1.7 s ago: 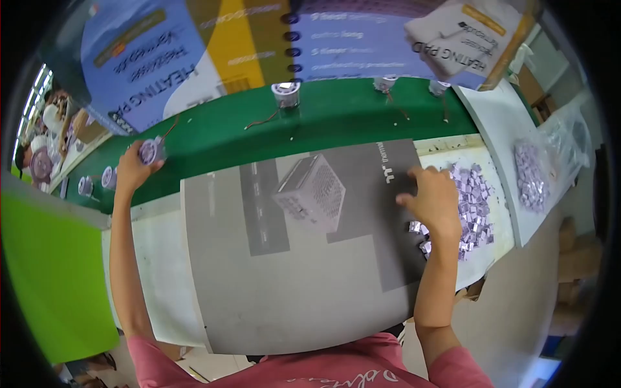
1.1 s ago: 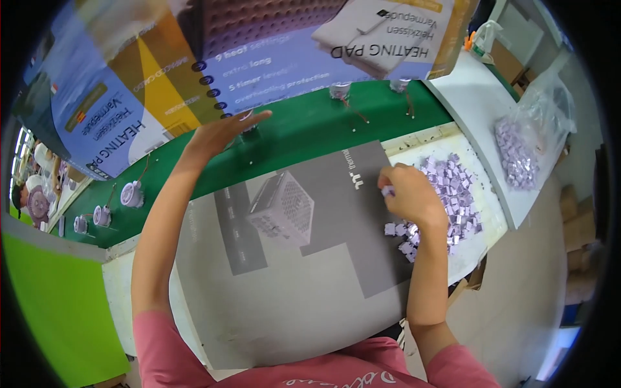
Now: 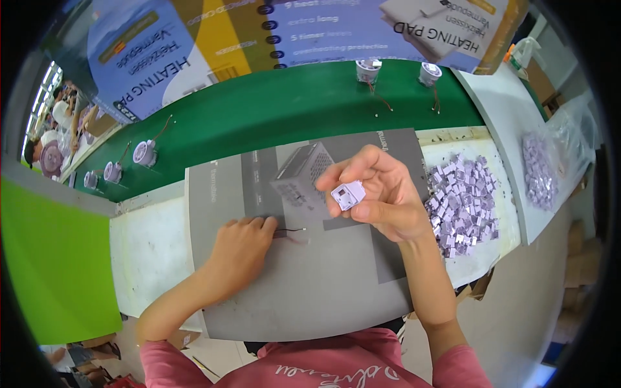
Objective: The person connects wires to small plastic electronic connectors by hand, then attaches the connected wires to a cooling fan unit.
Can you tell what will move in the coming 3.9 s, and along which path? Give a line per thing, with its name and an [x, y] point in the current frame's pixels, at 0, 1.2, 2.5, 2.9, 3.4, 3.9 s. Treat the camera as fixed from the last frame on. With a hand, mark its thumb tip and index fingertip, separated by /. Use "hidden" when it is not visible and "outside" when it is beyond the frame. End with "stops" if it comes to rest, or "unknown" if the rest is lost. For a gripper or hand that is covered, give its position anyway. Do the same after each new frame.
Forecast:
small lilac plastic connector: [347, 195] [304, 191] [291, 200] [292, 203] [289, 207] [295, 204]
left hand: [266, 240]/[264, 233] [290, 215]/[294, 214] [284, 211]/[287, 211] [278, 213]/[282, 212] [280, 213]/[288, 225] [284, 225]/[278, 224]
right hand: [354, 214]/[341, 170] [313, 203]/[302, 178] [302, 210]/[293, 187] [303, 214]/[294, 190] [303, 216]/[289, 197] [310, 212]/[294, 194]

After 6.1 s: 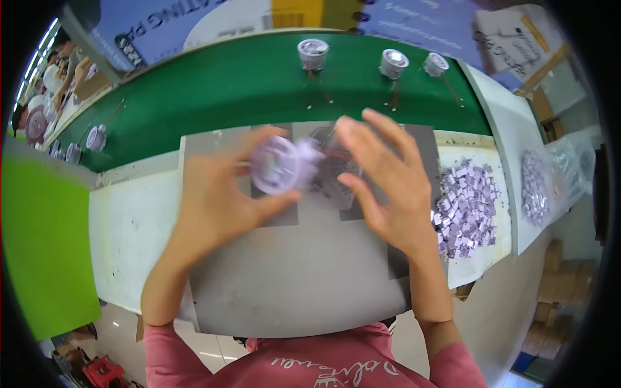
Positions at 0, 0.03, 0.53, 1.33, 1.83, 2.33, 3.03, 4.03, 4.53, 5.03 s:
lilac round fan unit with wires: [276, 165] [267, 146] [173, 96] [131, 120] stops
lilac round fan unit with wires: [312, 53] [312, 53] [312, 53] [298, 51] [236, 203] [245, 230] [245, 230] [245, 230] hidden hidden
small lilac plastic connector: [309, 155] [296, 132] [188, 89] [154, 101] stops
small lilac plastic connector: hidden hidden hidden [457, 173] [419, 213] [353, 188] [335, 162] [321, 178] [320, 184] [311, 188]
left hand: [292, 195]/[281, 132] [272, 173]/[256, 115] [177, 104]/[167, 85] [288, 59]/[290, 38] [249, 211]/[224, 179] [281, 205]/[290, 189] [305, 184]/[304, 180] [304, 183]/[304, 188] [297, 193]/[299, 197] [295, 207]/[291, 195]
right hand: [355, 173]/[342, 138] [372, 166]/[366, 127] [447, 185]/[458, 172] [464, 177]/[452, 152] [455, 210]/[392, 186] [364, 186]/[328, 170] [336, 172]/[331, 146] [323, 188]/[320, 160] [322, 194]/[318, 169] [319, 194]/[307, 176]

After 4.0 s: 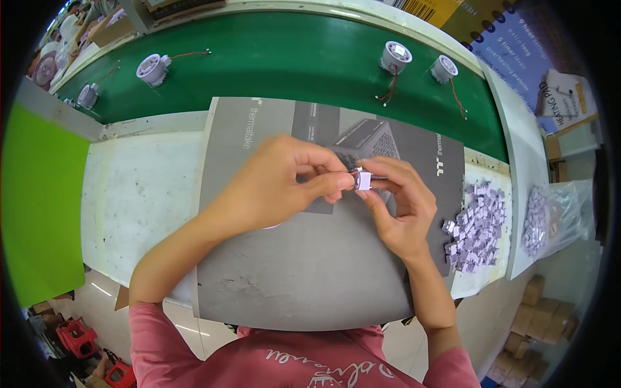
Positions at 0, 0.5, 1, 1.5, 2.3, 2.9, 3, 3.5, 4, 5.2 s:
lilac round fan unit with wires: [272, 226] hidden hidden hidden [300, 185] [312, 169] stops
small lilac plastic connector: [362, 179] [360, 186] [351, 189] [331, 191] [324, 191] [342, 182] [345, 179] [340, 174] stops
left hand: [347, 183]/[342, 187] [336, 192]/[334, 195] [330, 207]/[324, 192] [296, 186]/[297, 187] [290, 212]/[310, 163] [313, 202]/[321, 150] [318, 200]/[325, 150] [321, 197]/[323, 151] [313, 196]/[327, 149] [312, 196]/[327, 150]
right hand: [360, 189]/[366, 161] [358, 196]/[363, 170] [354, 195]/[353, 176] [336, 204]/[334, 180] [325, 203]/[325, 180] [341, 193]/[343, 170] [343, 191]/[344, 167] [342, 183]/[340, 161] stops

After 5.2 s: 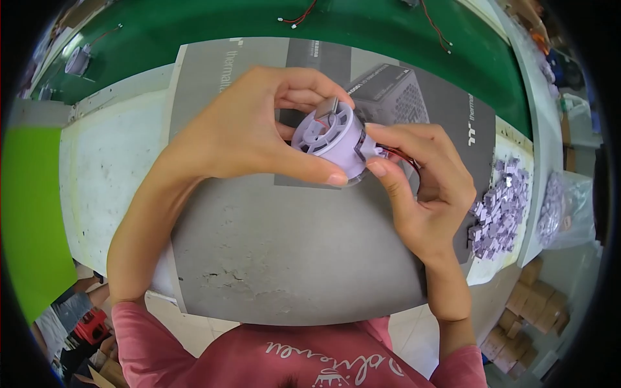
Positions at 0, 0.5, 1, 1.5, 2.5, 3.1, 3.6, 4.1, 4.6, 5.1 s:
lilac round fan unit with wires: [330, 142] [316, 144] [326, 152] [327, 165] [354, 193] [155, 17] [95, 38] [66, 55] stops
lilac round fan unit with wires: outside outside outside outside outside outside outside outside [221, 145] hidden
small lilac plastic connector: [372, 147] [365, 144] [375, 151] [367, 168] [377, 225] [174, 13] [106, 28] [74, 42] stops
small lilac plastic connector: hidden hidden hidden hidden hidden hidden hidden [478, 212] [501, 223] [462, 183]
left hand: [328, 181]/[347, 110] [334, 184]/[348, 112] [351, 184]/[357, 128] [365, 180]/[365, 137] [361, 190]/[367, 137] [201, 57]/[184, 8] [154, 22]/outside outside [235, 144]/[194, 101] [306, 158]/[310, 148]
right hand: [367, 162]/[369, 130] [369, 157]/[377, 127] [375, 164]/[380, 136] [383, 168]/[391, 117] [400, 95]/[344, 95] [414, 149]/[419, 110] [463, 221]/[472, 197] [471, 221]/[479, 202] [483, 247]/[508, 190] [466, 215]/[458, 140]

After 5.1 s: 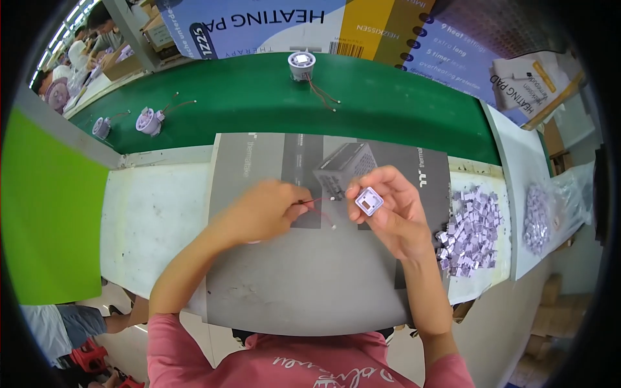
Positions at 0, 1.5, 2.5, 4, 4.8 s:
lilac round fan unit with wires: hidden [259, 239] [259, 239] hidden [286, 226]
small lilac plastic connector: [369, 201] [368, 203] [361, 211] [344, 219] [313, 237]
left hand: [300, 211]/[303, 206] [328, 207]/[328, 215] [322, 203]/[323, 205] [320, 209]/[321, 207] [273, 252]/[282, 208]
right hand: [376, 218]/[362, 180] [345, 206]/[342, 176] [337, 212]/[340, 187] [342, 219]/[339, 192] [321, 236]/[313, 215]

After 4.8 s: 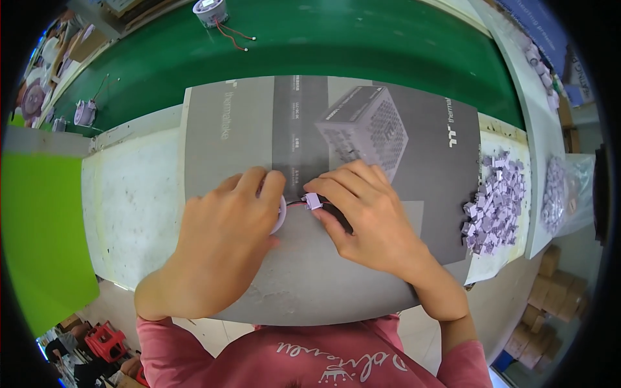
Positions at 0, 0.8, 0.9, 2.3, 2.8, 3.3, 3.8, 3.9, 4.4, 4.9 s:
lilac round fan unit with wires: [278, 213] [302, 192] [301, 192] [102, 97] stops
lilac round fan unit with wires: [211, 11] hidden hidden [205, 20] [240, 124] [267, 225] stops
small lilac plastic connector: [312, 201] [369, 188] [368, 188] hidden [111, 91] stops
small lilac plastic connector: hidden hidden hidden hidden [471, 213] [469, 220] [467, 196] [450, 184] [413, 124] [411, 135]
left hand: [265, 241]/[271, 185] [316, 231]/[314, 164] [317, 231]/[316, 163] [181, 27]/[194, 16] [252, 141]/[221, 104] [293, 200]/[306, 176] [352, 189]/[349, 188] [355, 189]/[358, 190] [352, 184]/[370, 172] [349, 183]/[354, 180]
right hand: [325, 214]/[313, 191] [344, 206]/[338, 160] [346, 205]/[340, 161] [464, 205]/[473, 179] [459, 216]/[469, 196] [462, 214]/[460, 202] [462, 209]/[463, 189] [445, 196]/[446, 167] [420, 143]/[403, 93] [431, 147]/[386, 106]

